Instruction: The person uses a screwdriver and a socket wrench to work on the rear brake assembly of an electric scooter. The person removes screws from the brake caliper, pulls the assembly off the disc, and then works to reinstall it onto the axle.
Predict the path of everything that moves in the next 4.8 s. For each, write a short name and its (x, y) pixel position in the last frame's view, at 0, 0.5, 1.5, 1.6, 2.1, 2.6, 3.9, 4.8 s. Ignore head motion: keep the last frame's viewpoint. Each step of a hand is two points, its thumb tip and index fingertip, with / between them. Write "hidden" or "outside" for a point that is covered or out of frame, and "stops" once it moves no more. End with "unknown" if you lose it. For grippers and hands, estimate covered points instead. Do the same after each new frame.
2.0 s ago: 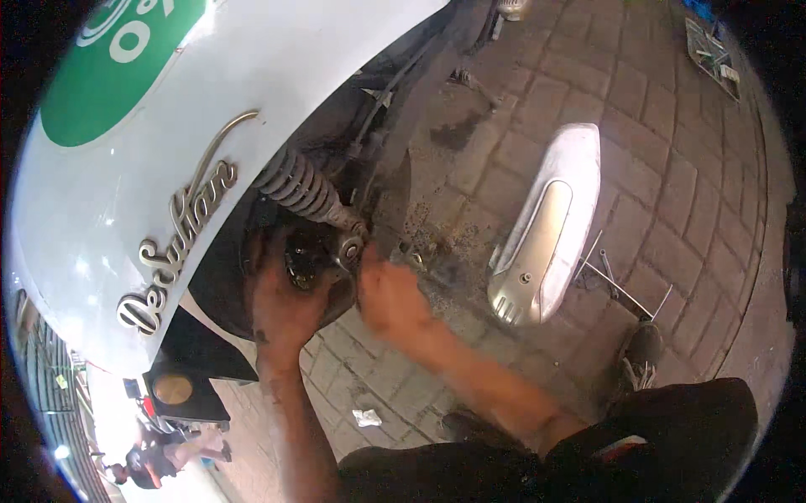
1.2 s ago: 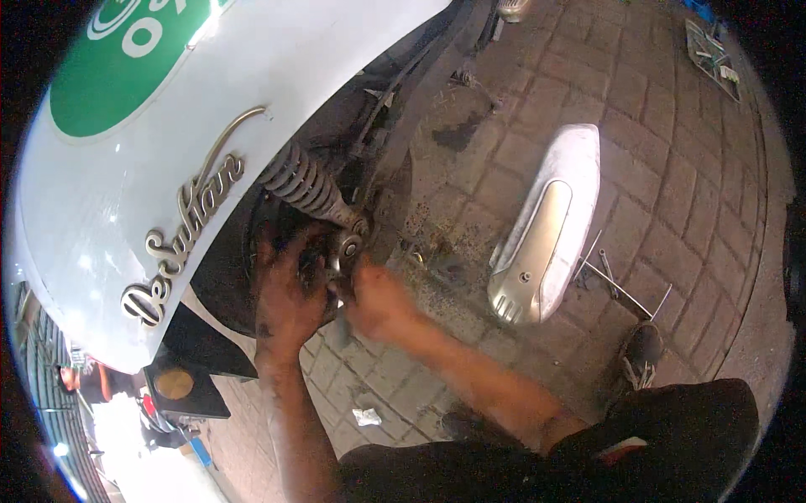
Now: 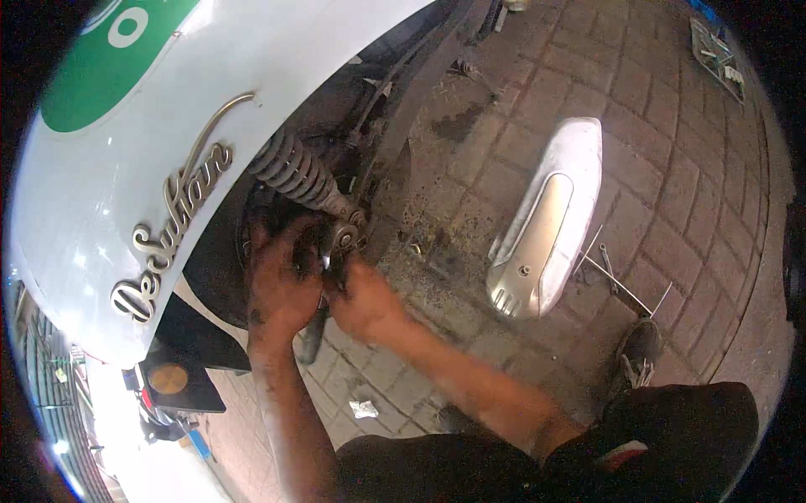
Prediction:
ratchet socket wrench with dark grip: (325, 294) (395, 262) (325, 291) (371, 276) (342, 282) (339, 286) (375, 219) (332, 321)
left hand: (309, 248)/(308, 220) (307, 249)/(307, 218) (306, 247)/(304, 221) (302, 250)/(299, 222) (303, 248)/(272, 207) (310, 245)/(266, 208) (287, 326)/(278, 316) (296, 311)/(287, 303)
right hand: (339, 285)/(351, 257) (342, 282)/(357, 256) (329, 281)/(345, 250) (341, 282)/(357, 251) (340, 270)/(355, 248) (336, 273)/(352, 247) (364, 300)/(371, 271) (342, 301)/(353, 274)

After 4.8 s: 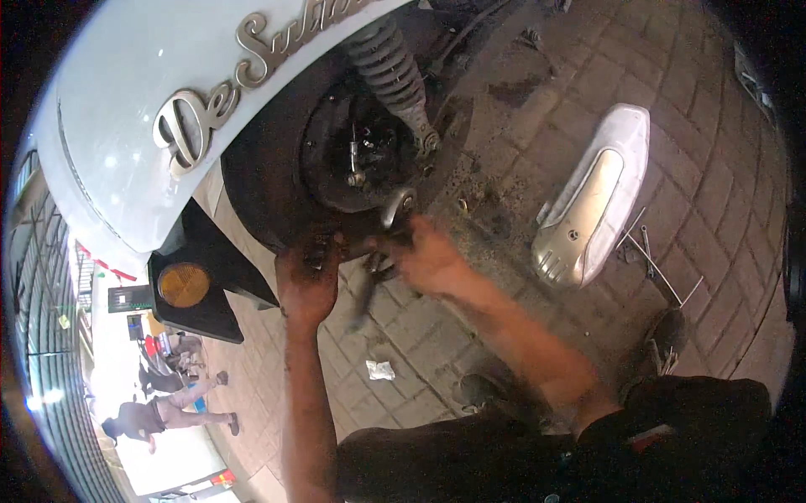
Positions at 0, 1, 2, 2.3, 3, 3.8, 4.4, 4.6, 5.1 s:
ratchet socket wrench with dark grip: (377, 259) (425, 174) (392, 252) (414, 245) (432, 173) (429, 178) (401, 248) (436, 219) (408, 235)
left hand: (341, 239)/(332, 231) (351, 242)/(340, 234) (354, 243)/(340, 233) (354, 241)/(339, 232) (323, 245)/(328, 214) (350, 244)/(342, 242) (472, 375)/(458, 366) (502, 377)/(485, 364) (501, 376)/(485, 363)
right hand: (392, 237)/(406, 212) (405, 247)/(423, 209) (402, 230)/(410, 189) (408, 235)/(413, 195) (403, 239)/(420, 210) (408, 234)/(415, 197) (400, 226)/(420, 200) (423, 210)/(438, 180) (404, 211)/(424, 195)

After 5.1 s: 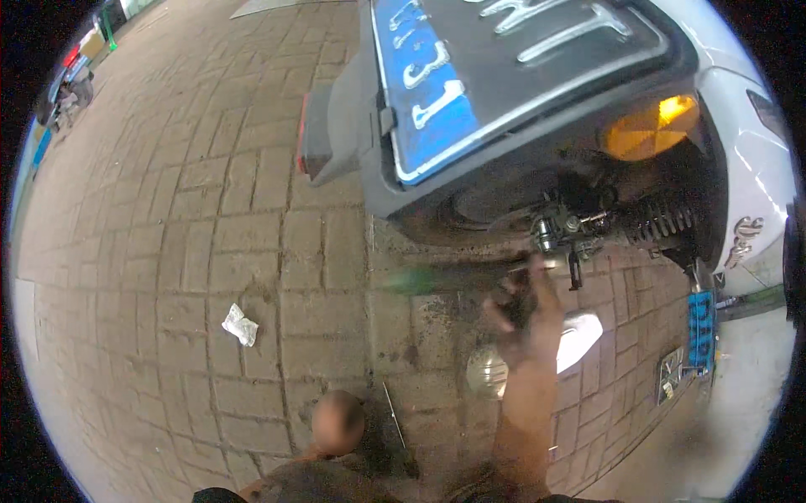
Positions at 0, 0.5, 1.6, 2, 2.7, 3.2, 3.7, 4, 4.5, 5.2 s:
ratchet socket wrench with dark grip: (481, 270) (466, 275) (488, 285) (502, 276) (483, 276) (487, 280) (494, 278) (499, 281) (486, 274) (505, 266)
left hand: (360, 422)/(350, 399) (358, 422)/(347, 398) (349, 402)/(339, 384) (427, 283)/(424, 244) (441, 300)/(439, 276) (454, 303)/(444, 289) (489, 301)/(489, 285) (482, 302)/(480, 279) (445, 305)/(437, 286) (476, 296)/(471, 279)
right hand: (527, 264)/(522, 261) (501, 275)/(522, 265) (510, 270)/(532, 257) (510, 270)/(539, 262) (510, 267)/(516, 260) (514, 266)/(521, 261) (509, 275)/(534, 267) (529, 261)/(553, 254) (535, 252)/(542, 247) (551, 278)/(582, 269)

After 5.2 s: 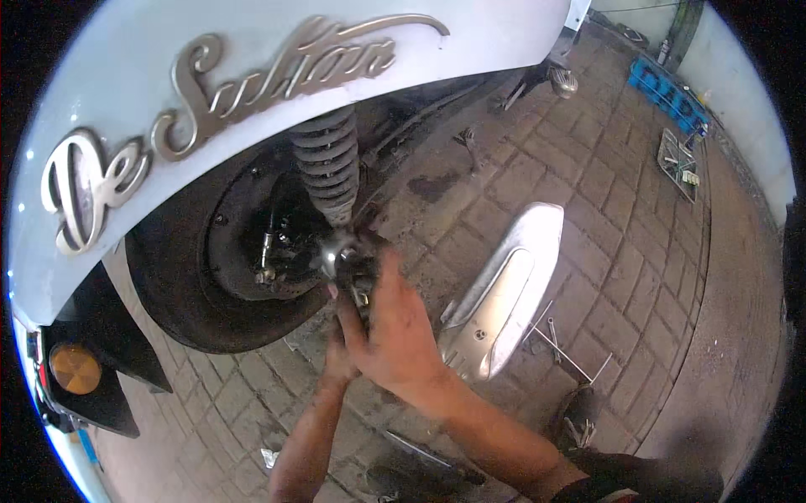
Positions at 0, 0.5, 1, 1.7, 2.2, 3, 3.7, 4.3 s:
ratchet socket wrench with dark grip: (340, 302) (344, 296) (331, 295) (300, 292) (348, 276) (318, 300) (588, 381) (590, 376)
left hand: (373, 325)/(363, 311) (375, 307)/(365, 291) (348, 320)/(337, 303) (289, 347)/(275, 323) (359, 295)/(356, 277) (306, 341)/(318, 324) (376, 430)/(378, 426) (360, 487)/(353, 478)
right hand: (344, 300)/(370, 256) (345, 297)/(361, 264) (341, 290)/(363, 257) (330, 263)/(369, 233) (349, 294)/(364, 250) (329, 295)/(380, 253) (592, 413)/(584, 382) (607, 432)/(602, 427)

